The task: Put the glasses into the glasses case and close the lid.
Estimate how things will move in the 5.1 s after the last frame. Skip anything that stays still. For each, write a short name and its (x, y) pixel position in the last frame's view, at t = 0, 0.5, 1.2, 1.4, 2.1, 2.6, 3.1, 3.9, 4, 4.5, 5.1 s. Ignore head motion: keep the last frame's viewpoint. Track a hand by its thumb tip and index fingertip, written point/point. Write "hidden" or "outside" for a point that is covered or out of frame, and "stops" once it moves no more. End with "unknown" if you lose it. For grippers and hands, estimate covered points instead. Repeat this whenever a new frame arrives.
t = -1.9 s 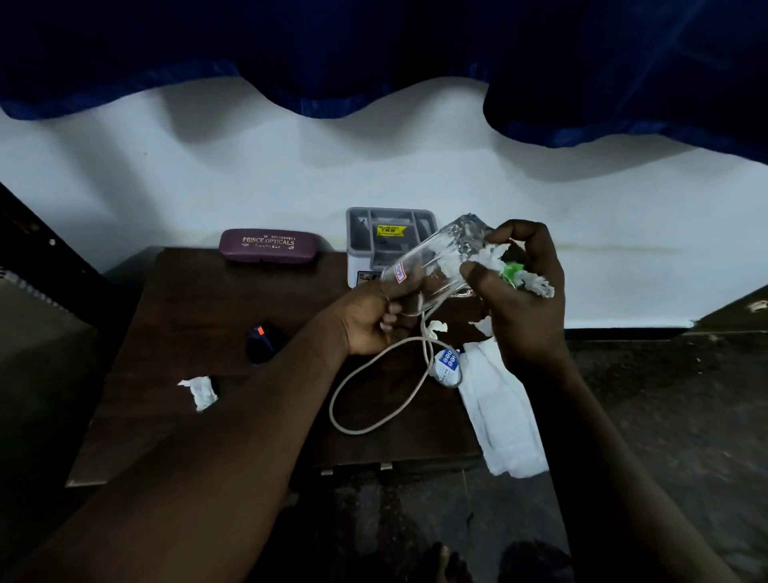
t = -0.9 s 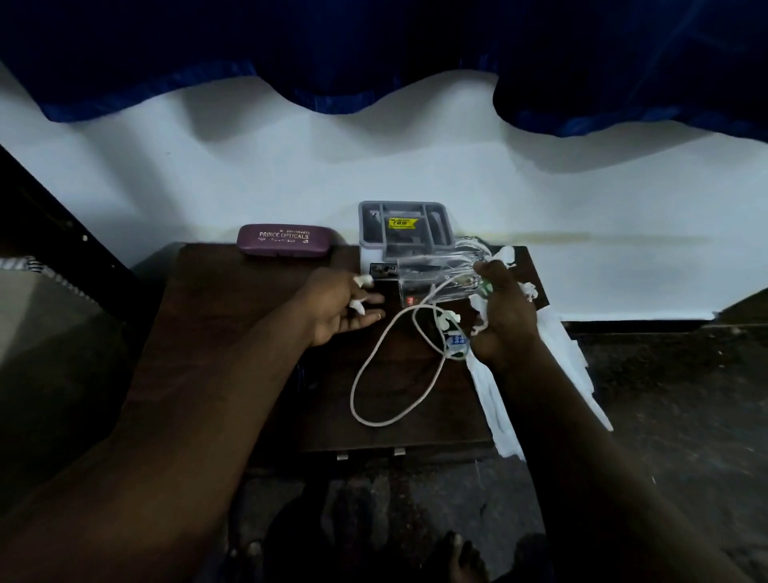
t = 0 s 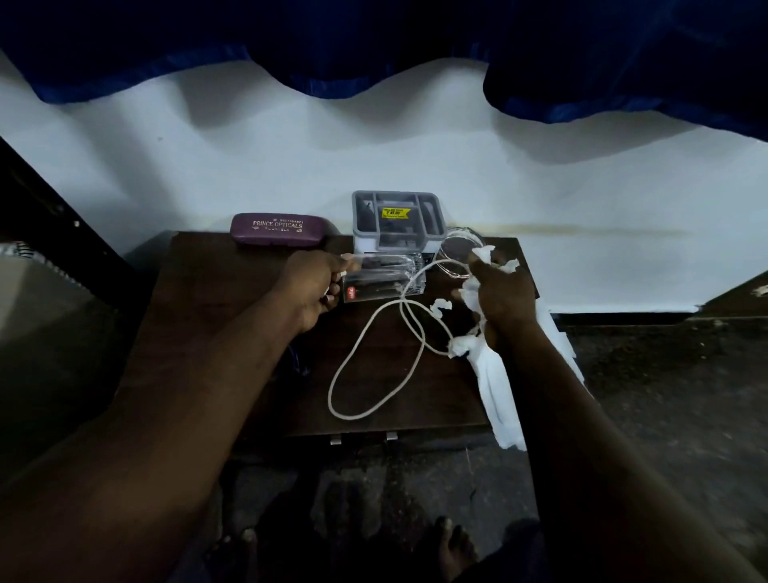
bunch of crumpled paper and green wrapper: (482, 274) (455, 317) (435, 308) (440, 287) (337, 331) (427, 328) outside outside outside outside hidden
white paper scrap: (213, 362) (213, 362) (213, 362) (218, 373) (307, 310) hidden hidden hidden hidden hidden hidden
left hand: (349, 262)/(356, 265) (354, 252)/(345, 265) (229, 303)/(235, 310) (224, 383)/(207, 367) (317, 321)/(324, 317) (412, 280)/(451, 300) outside outside outside outside (695, 431)/(687, 432)
right hand: (467, 258)/(468, 267) (454, 329)/(457, 315) (432, 305)/(443, 299) (434, 291)/(447, 275) (342, 265)/(330, 288) (410, 294)/(373, 327) (716, 418)/(704, 380) outside outside outside (706, 448)/(703, 432)

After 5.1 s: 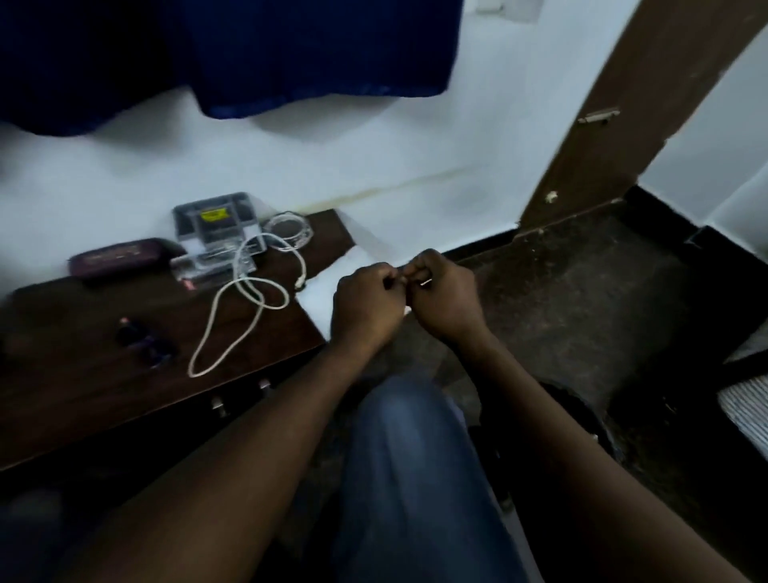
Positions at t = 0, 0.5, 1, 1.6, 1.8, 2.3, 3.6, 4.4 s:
purple glasses case: (118, 258) (118, 258) (118, 258) (118, 258) (126, 255) (136, 268) (133, 280) (140, 270)
blue-framed sunglasses: (145, 343) (145, 343) (145, 343) (123, 324) (126, 324) (133, 320) (142, 256) (160, 250)
left hand: (398, 280)/(402, 284) (172, 320)/(169, 334) (98, 325)/(120, 306) (103, 280)/(110, 272) (122, 274)/(115, 248) (140, 281)/(115, 269) (130, 279)/(126, 267) (123, 269)/(101, 264)
right hand: (411, 288)/(407, 280) (202, 314)/(191, 309) (140, 340)/(145, 302) (132, 336)/(138, 318) (136, 335)/(141, 320) (143, 329)/(148, 315) (124, 270)/(141, 269) (128, 257)/(159, 270)

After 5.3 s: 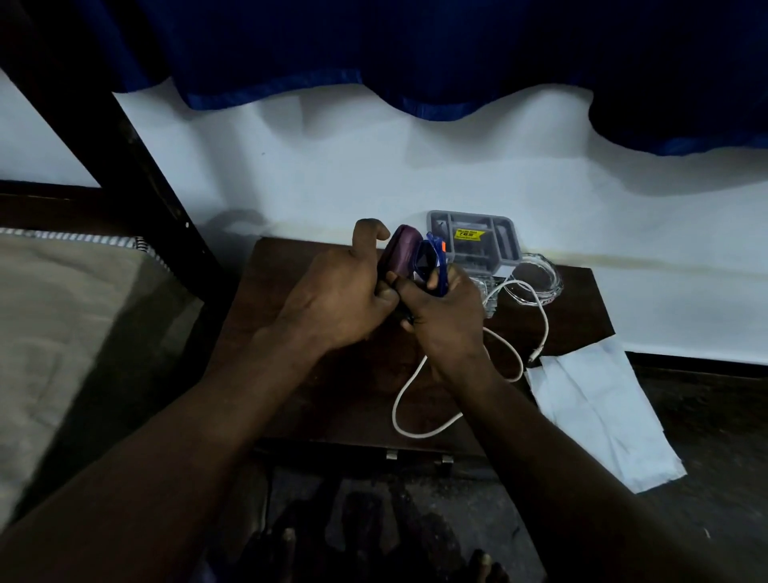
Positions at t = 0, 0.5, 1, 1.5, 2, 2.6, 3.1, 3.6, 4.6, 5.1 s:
purple glasses case: (397, 258) (394, 257) (368, 240) (366, 248) (386, 250) (393, 255) (391, 256) (392, 259) (383, 255) (376, 270)
blue-framed sunglasses: (434, 263) (444, 264) (436, 258) (429, 240) (391, 274) (388, 282) (382, 285) (383, 288) (378, 281) hidden
left hand: (382, 282)/(380, 229) (370, 243)/(381, 261) (353, 228)/(358, 230) (342, 217)/(353, 241) (360, 220)/(379, 256) (363, 223)/(389, 260) (362, 226)/(387, 260) (365, 225)/(386, 263) (344, 217)/(366, 249) (345, 225)/(363, 249)
right hand: (394, 272)/(420, 287) (412, 259)/(419, 261) (406, 265)/(432, 272) (434, 250)/(426, 249) (400, 288)/(398, 249) (401, 282)/(400, 268) (399, 274)/(399, 268) (396, 280)/(395, 272) (431, 258)/(439, 236) (442, 246)/(427, 252)

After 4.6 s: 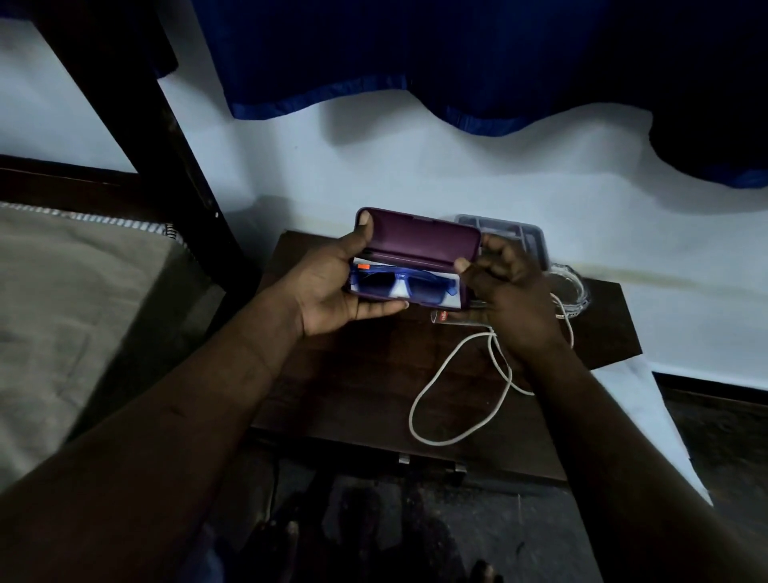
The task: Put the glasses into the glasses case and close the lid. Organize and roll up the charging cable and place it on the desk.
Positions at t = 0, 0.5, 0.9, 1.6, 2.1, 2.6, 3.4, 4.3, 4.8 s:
purple glasses case: (412, 257) (403, 273) (412, 271) (416, 270) (407, 279) (371, 257) (410, 252) (425, 253) (412, 255)
white charging cable: (486, 367) (486, 367) (486, 367) (486, 367) (486, 367) (486, 367) (486, 367) (523, 383) (547, 406)
left hand: (376, 217)/(394, 250) (376, 225)/(390, 250) (397, 260)/(394, 245) (400, 259)/(396, 262) (389, 306)/(380, 270) (360, 287)/(353, 245) (392, 269)/(391, 229) (413, 273)/(405, 258) (488, 413)/(466, 375)
right hand: (461, 264)/(469, 241) (472, 253)/(456, 257) (443, 267)/(446, 257) (437, 268)/(442, 265) (422, 281)/(431, 268) (424, 270)/(445, 259) (433, 296)/(441, 286) (540, 303)/(552, 310) (531, 338)/(543, 348)

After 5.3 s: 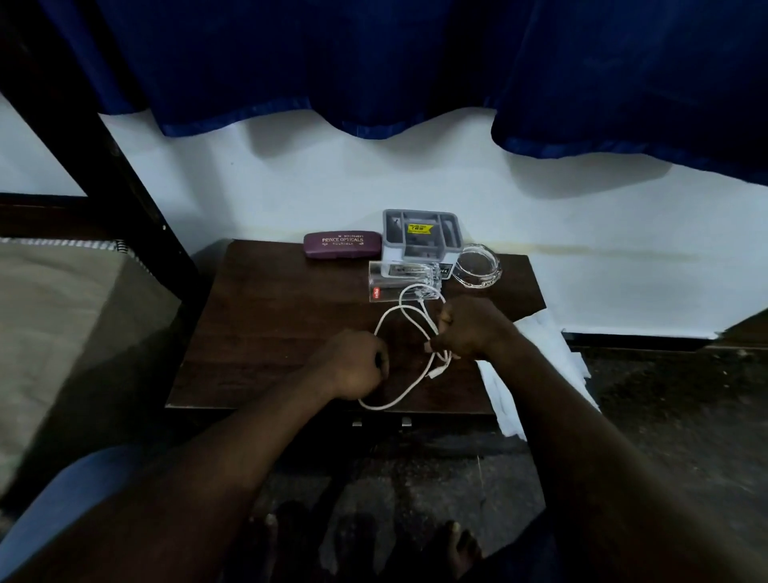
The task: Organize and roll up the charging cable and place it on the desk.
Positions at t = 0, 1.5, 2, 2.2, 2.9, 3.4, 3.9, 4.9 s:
white charging cable: (414, 337) (402, 360) (376, 380) (375, 381) (370, 347) (316, 316) (320, 306) (372, 243)
clear drinking glass: (404, 281) (403, 279) (401, 281) (400, 282) (358, 267) stops
left hand: (372, 370)/(384, 372) (380, 289)/(381, 285) (382, 293)/(382, 290) (384, 287)/(382, 287) (384, 279)/(379, 291) (326, 272)/(320, 277) (337, 264)/(344, 252) (368, 262)/(372, 268)
right hand: (424, 351)/(450, 341) (408, 334)/(424, 324) (394, 373)/(400, 359) (395, 369)/(402, 359) (380, 325)/(400, 327) (350, 307)/(350, 306) (356, 254)/(350, 258) (394, 211)/(392, 196)

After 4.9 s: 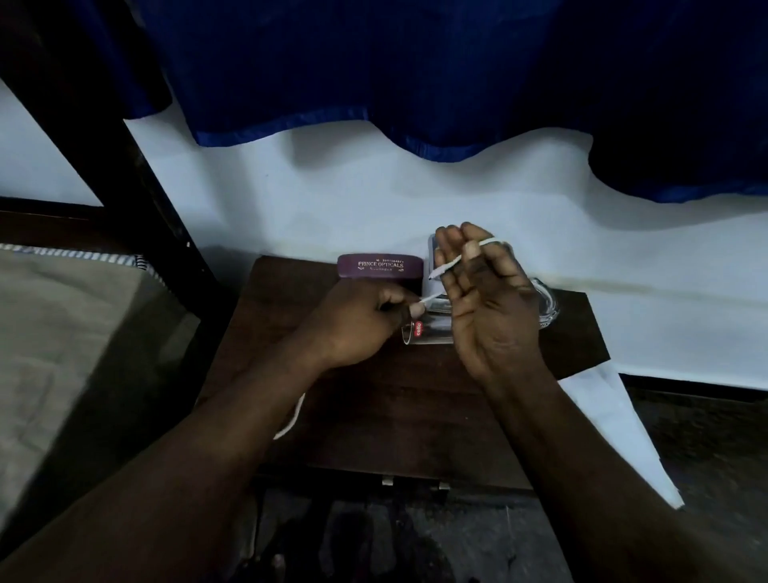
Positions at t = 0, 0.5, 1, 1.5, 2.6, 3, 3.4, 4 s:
white charging cable: (434, 292) (387, 290) (382, 312) (412, 324) (421, 309) (426, 281) (418, 292) (402, 308)
left hand: (420, 305)/(422, 311) (406, 298)/(393, 286) (411, 277)/(425, 288) (415, 334)/(410, 339) (370, 355)/(392, 348) (328, 319)/(332, 320) (374, 279)/(376, 210) (383, 249)/(384, 252)
right hand: (462, 251)/(460, 234) (410, 291)/(401, 313) (442, 261)/(426, 266) (442, 269)/(426, 276) (491, 242)/(481, 236) (482, 241)/(475, 241) (454, 257)/(448, 259) (426, 265)/(419, 270)

